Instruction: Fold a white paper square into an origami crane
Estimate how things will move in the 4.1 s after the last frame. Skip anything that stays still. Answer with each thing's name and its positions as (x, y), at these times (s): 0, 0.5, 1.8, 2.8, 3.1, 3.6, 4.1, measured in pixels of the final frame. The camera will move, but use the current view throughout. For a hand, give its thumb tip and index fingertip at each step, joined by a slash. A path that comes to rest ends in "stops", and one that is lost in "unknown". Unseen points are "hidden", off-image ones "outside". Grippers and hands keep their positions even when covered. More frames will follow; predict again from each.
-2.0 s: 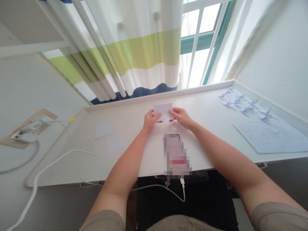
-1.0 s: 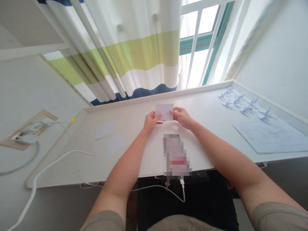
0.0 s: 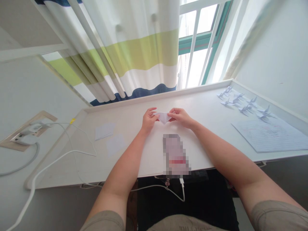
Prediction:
white origami paper square: (164, 117) (165, 120) (169, 120) stops
left hand: (160, 115)/(157, 109) (164, 116)/(155, 106) (170, 119)/(167, 121) (169, 118)/(167, 119) (168, 116)/(167, 119) (168, 116)/(168, 121) (169, 116)/(168, 122)
right hand: (166, 115)/(170, 115) (165, 118)/(166, 119) (168, 109)/(169, 112) stops

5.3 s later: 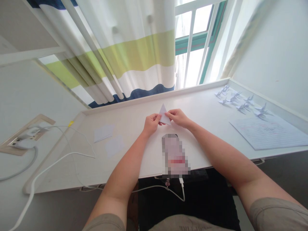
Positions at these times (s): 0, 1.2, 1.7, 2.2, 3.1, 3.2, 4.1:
left hand: (163, 113)/(163, 118) (156, 108)/(161, 116) (162, 112)/(161, 119) (162, 113)/(161, 116) (159, 111)/(159, 116) (159, 111)/(159, 115) (161, 113)/(159, 114)

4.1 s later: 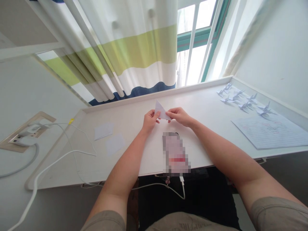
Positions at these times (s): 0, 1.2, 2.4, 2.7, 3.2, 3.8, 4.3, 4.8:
left hand: (162, 111)/(159, 113) (162, 110)/(162, 112) (157, 110)/(150, 102) (158, 110)/(154, 106) (159, 112)/(156, 107) (164, 114)/(161, 108) (159, 111)/(155, 106) (159, 111)/(154, 106)
right hand: (164, 113)/(166, 119) (165, 113)/(165, 111) (168, 113)/(170, 111) (167, 110)/(172, 112) (167, 110)/(171, 112) (166, 110)/(167, 112) (168, 109)/(169, 110) (168, 108)/(170, 110)

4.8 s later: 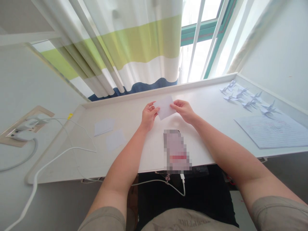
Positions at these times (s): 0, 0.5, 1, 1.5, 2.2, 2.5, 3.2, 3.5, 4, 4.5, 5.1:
white origami paper square: (165, 107) (166, 107) (166, 108) (167, 113) (166, 111) (166, 113) (166, 116) (165, 114) (164, 115) (166, 117) (167, 118)
left hand: (160, 107)/(155, 103) (163, 107)/(158, 103) (165, 109)/(164, 108) (166, 112)/(163, 111) (163, 106)/(160, 106) (163, 107)/(160, 108) (164, 107)/(160, 110) (162, 106)/(161, 109) (160, 105)/(159, 110) (165, 107)/(164, 112) (165, 107)/(163, 111)
right hand: (170, 105)/(172, 107) (170, 104)/(172, 107) (166, 107)/(170, 107) (167, 107)/(170, 107) (168, 107)/(171, 106) (167, 109)/(169, 108) (166, 111)/(168, 113) (168, 109)/(169, 113) (166, 111)/(168, 113) (163, 113)/(165, 116) (163, 111)/(166, 117)

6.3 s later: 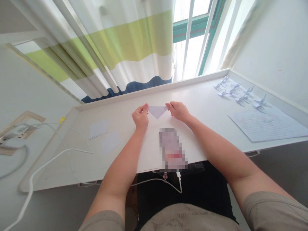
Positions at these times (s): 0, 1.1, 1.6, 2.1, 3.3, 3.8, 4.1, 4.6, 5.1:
left hand: (148, 102)/(148, 107) (143, 101)/(142, 105) (146, 101)/(145, 105) (154, 105)/(152, 109) (163, 112)/(162, 111) (159, 114)/(160, 109) (162, 111)/(157, 106) (156, 108)/(154, 106) (158, 111)/(155, 107)
right hand: (165, 103)/(170, 113) (163, 103)/(164, 110) (160, 106)/(165, 113) (162, 104)/(166, 110) (166, 100)/(161, 106) (165, 107)/(166, 101) (165, 104)/(170, 104) (165, 105)/(167, 102) (163, 111)/(163, 106)

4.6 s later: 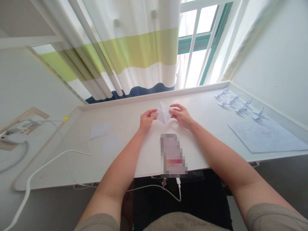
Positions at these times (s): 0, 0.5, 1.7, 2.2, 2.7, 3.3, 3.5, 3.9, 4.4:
right hand: (169, 111)/(170, 108) (166, 116)/(166, 112) (166, 116)/(167, 112) (166, 115)/(167, 111) (167, 113)/(168, 110) (168, 111)/(170, 110) (168, 110)/(171, 111) (170, 111)/(170, 101) (165, 114)/(166, 110)

